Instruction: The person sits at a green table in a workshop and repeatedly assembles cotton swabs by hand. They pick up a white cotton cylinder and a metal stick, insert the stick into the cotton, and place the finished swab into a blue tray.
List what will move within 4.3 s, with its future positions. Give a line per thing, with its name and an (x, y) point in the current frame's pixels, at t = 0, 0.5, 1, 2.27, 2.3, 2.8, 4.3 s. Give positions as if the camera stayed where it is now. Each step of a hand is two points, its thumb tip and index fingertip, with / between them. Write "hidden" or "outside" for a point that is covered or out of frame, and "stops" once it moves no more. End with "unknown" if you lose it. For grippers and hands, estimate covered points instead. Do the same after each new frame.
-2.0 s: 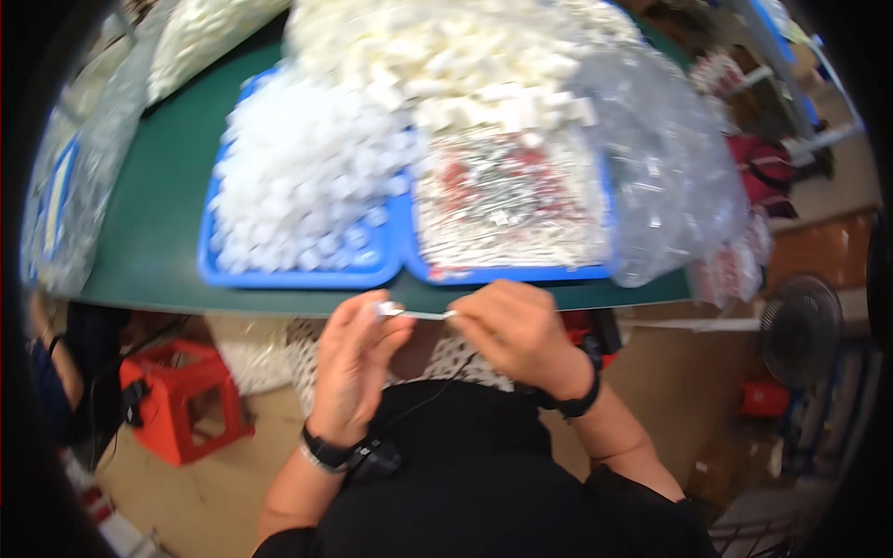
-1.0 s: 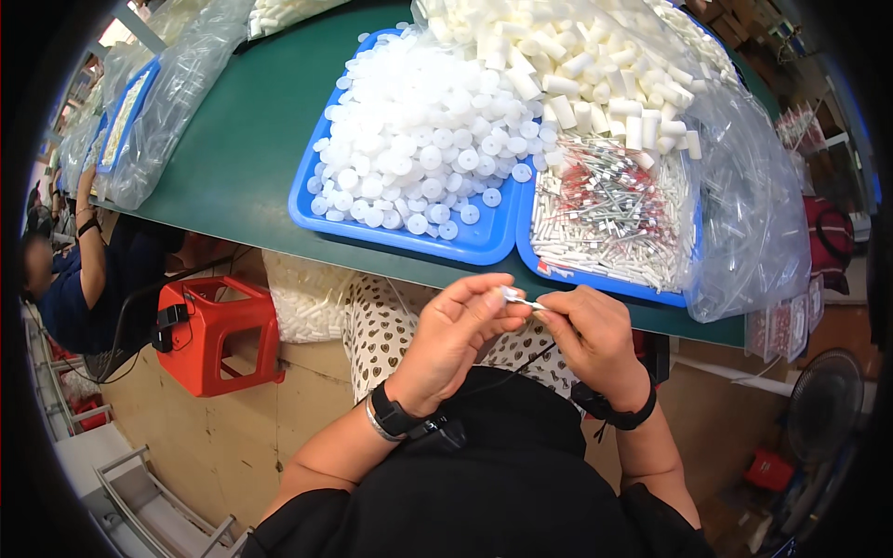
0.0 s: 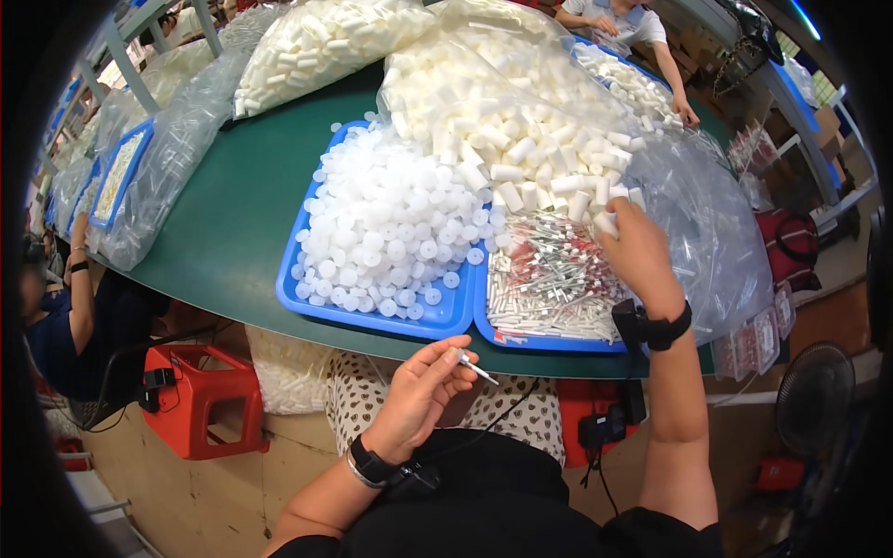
thin metal stick with wires: (477, 370) (501, 391) (495, 407) hidden hidden hidden hidden
round translucent cap: (459, 357) (487, 370) (486, 382) hidden hidden (453, 366) hidden
white cotton cylinder: (607, 223) (514, 376) (503, 403) (488, 394) (489, 390) (484, 372) (474, 393)
clear plastic tube: hidden hidden hidden (667, 255) (667, 255) (518, 372) (477, 394)
left hand: (448, 351)/(465, 341) (480, 370)/(499, 361) (479, 377)/(497, 376) (477, 376)/(491, 386) (479, 373)/(493, 383) (470, 357)/(482, 362) (461, 371)/(488, 352)
right hand: (606, 231)/(612, 220) (521, 375)/(502, 360) (504, 397)/(496, 389) (662, 264)/(664, 243) (662, 267)/(664, 245) (531, 385)/(529, 361) (467, 395)/(474, 379)

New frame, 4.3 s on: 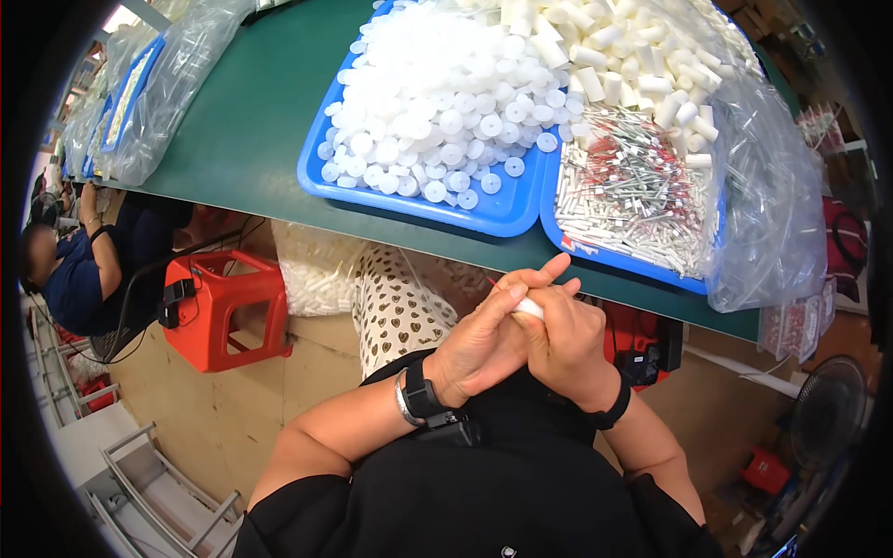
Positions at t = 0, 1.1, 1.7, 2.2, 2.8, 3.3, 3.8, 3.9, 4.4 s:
white cotton cylinder: (529, 308) (507, 304) (502, 318) (492, 297) hidden hidden hidden hidden hidden
clear plastic tube: (532, 310) (510, 306) (504, 321) (496, 300) hidden hidden hidden hidden hidden
round translucent cap: hidden hidden hidden hidden hidden (535, 195) (553, 278) stops
thin metal stick with wires: hidden hidden hidden hidden hidden (682, 225) (616, 257) (617, 263) (604, 290)
left hand: (517, 280)/(550, 261) (488, 275)/(534, 268) (486, 282)/(528, 284) (434, 267)/(453, 263) (506, 204)/(511, 183) (534, 200)/(538, 194) (536, 255)/(569, 263) stops
right hand: (520, 310)/(529, 291) (507, 312)/(494, 309) (505, 306)/(480, 317) (491, 320)/(506, 290) (635, 233)/(634, 231) (651, 233)/(654, 225) (592, 271)/(595, 265) (589, 273)/(595, 264) (573, 284)/(586, 272)

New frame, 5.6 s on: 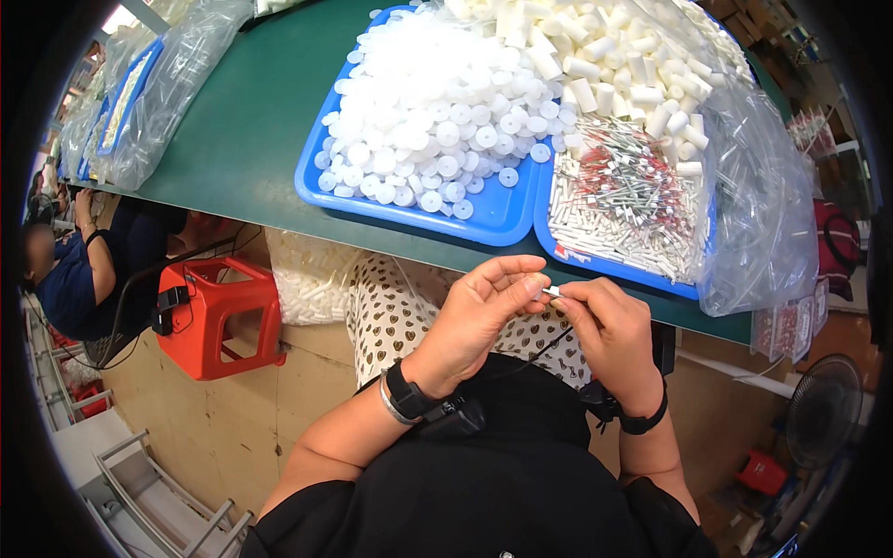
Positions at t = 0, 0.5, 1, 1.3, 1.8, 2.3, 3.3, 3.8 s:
round translucent cap: (540, 286) (534, 280) (517, 266) (506, 243) (505, 224) (505, 223) (527, 254) (564, 279)
thin metal stick with wires: (555, 292) (543, 287) (542, 285) (538, 260) (540, 236) (539, 236) (553, 274) (586, 307)
white cotton cylinder: hidden hidden hidden hidden hidden hidden (690, 171) (597, 290)
left hand: (530, 277)/(541, 266) (525, 277)/(541, 272) (506, 257)/(524, 251) (495, 238)/(516, 231) (495, 219)/(513, 210) (498, 220)/(513, 210) (520, 252)/(538, 245) (556, 280)/(576, 269)
right hand: (561, 304)/(567, 291) (550, 298)/(554, 291) (594, 238)/(594, 236) (592, 236)/(594, 234) (586, 249)/(588, 242) (586, 258)/(591, 250) (696, 180)/(694, 169) (598, 303)/(591, 282)

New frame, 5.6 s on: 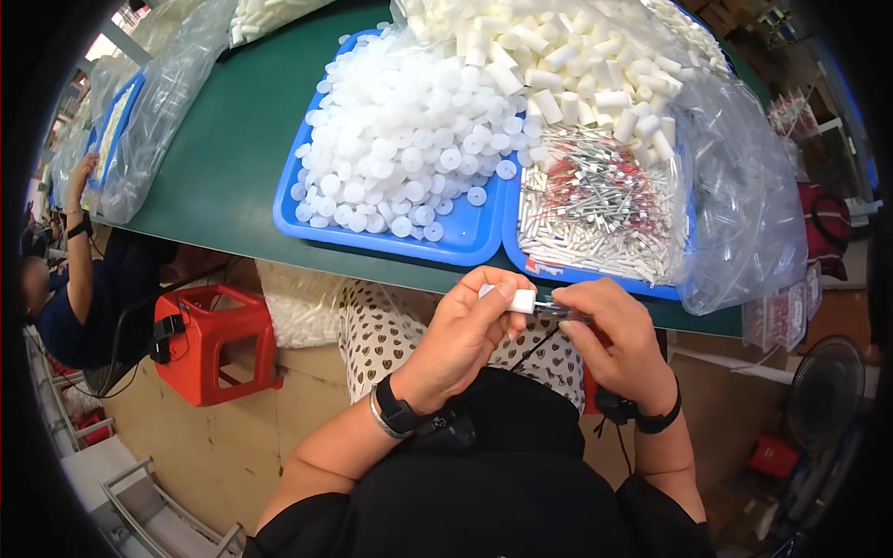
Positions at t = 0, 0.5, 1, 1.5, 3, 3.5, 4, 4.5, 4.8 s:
round translucent cap: (487, 293) (491, 307) (510, 317) hidden hidden hidden hidden hidden hidden
white cotton cylinder: (520, 300) (517, 307) (532, 324) (510, 323) (473, 332) hidden hidden hidden hidden
clear plastic tube: (554, 308) (549, 310) (536, 326) (513, 326) (475, 333) hidden hidden hidden hidden
round translucent cap: hidden hidden hidden hidden hidden hidden (475, 196) (496, 228) (509, 250)
thin metal stick with wires: hidden hidden hidden hidden hidden hidden hidden (588, 180) (561, 265)
left hand: (507, 281)/(522, 289) (523, 314)/(527, 294) (526, 318)/(550, 278) (491, 297)/(532, 271) (449, 303)/(500, 301) (405, 301)/(420, 304) (472, 217)/(472, 193) (483, 210)/(485, 193) (493, 244)/(518, 229)
right hand: (570, 325)/(564, 297) (550, 328)/(547, 302) (523, 336)/(524, 308) (507, 328)/(511, 310) (476, 333)/(469, 338) (474, 346)/(480, 315) (543, 203)/(545, 197) (582, 194)/(587, 182) (573, 271)/(583, 265)

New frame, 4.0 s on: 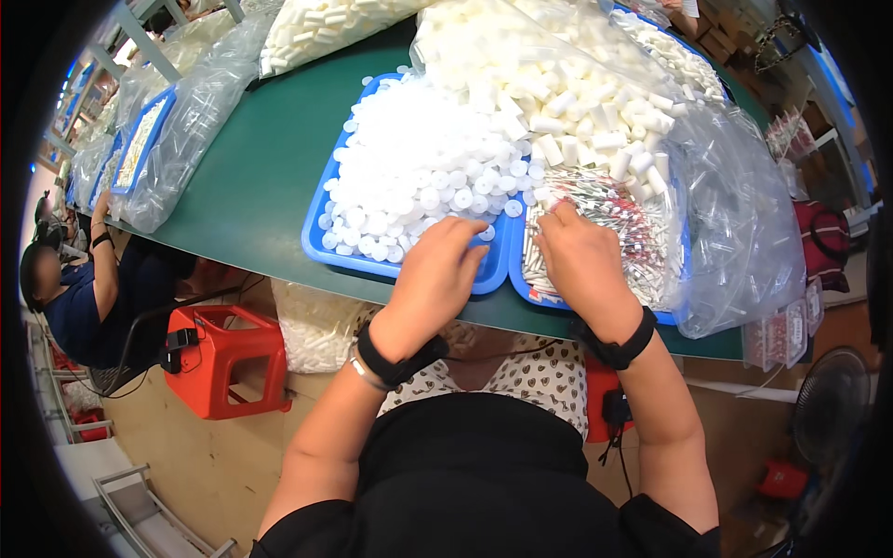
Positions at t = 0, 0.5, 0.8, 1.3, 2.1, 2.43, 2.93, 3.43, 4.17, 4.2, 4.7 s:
round translucent cap: (486, 232) (503, 260) (515, 280) (512, 294) (520, 295) (521, 299) (529, 306) (521, 302) (492, 286) stops
thin metal stick with wires: hidden (585, 216) (561, 292) (549, 312) (553, 312) (551, 316) (562, 316) (543, 315) (523, 292) stops
left hand: (482, 250)/(483, 229) (493, 244)/(495, 230) (500, 274)/(523, 261) (495, 287)/(523, 275) (508, 297)/(527, 280) (515, 302)/(529, 285) (518, 309)/(540, 297) (510, 304)/(529, 294) (483, 287)/(498, 272) stops
right hand: (546, 238)/(549, 233) (580, 229)/(584, 218) (571, 297)/(580, 291) (559, 322)/(569, 319) (566, 322)/(575, 318) (565, 325)/(572, 321) (545, 315)/(547, 319) (534, 314)/(527, 324) (565, 280)/(568, 274) (563, 288)/(567, 279) (568, 300)/(568, 292)

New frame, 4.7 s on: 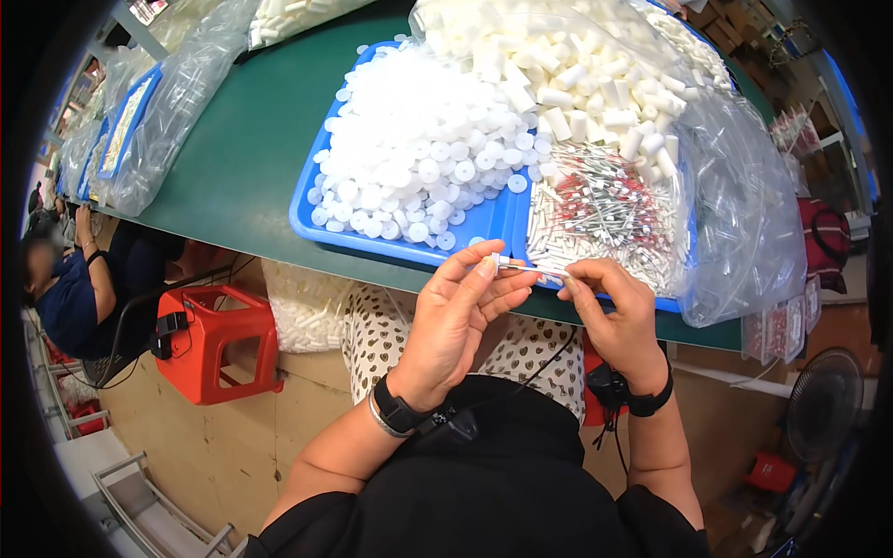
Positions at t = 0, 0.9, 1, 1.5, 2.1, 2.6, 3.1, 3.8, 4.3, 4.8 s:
round translucent cap: (494, 261) (521, 274) (502, 258) (508, 273) (540, 328) (546, 325) (517, 313) (505, 306) (511, 298) (509, 297)
thin metal stick with wires: (530, 269) (533, 283) (530, 267) (534, 300) (548, 357) (562, 354) (552, 351) (547, 332) (547, 325) (541, 324)
white cotton cylinder: hidden hidden hidden (630, 189) (559, 346) (552, 348) (537, 331) (530, 323) (533, 315) (527, 314)
left hand: (486, 262)/(500, 244) (509, 276)/(527, 257) (500, 266)/(516, 249) (495, 272)/(519, 260) (535, 321)/(551, 319) (539, 323)/(556, 313) (536, 324)/(536, 316) (526, 307)/(531, 305) (526, 297)/(532, 298) (520, 295)/(527, 297)
right hand: (573, 283)/(574, 275) (541, 289)/(539, 279) (600, 204)/(601, 202) (633, 203)/(629, 189) (562, 338)/(535, 315) (561, 340)/(552, 315) (687, 245)/(688, 240) (770, 249)/(767, 260) (768, 210)/(762, 208) (781, 283)/(774, 282)

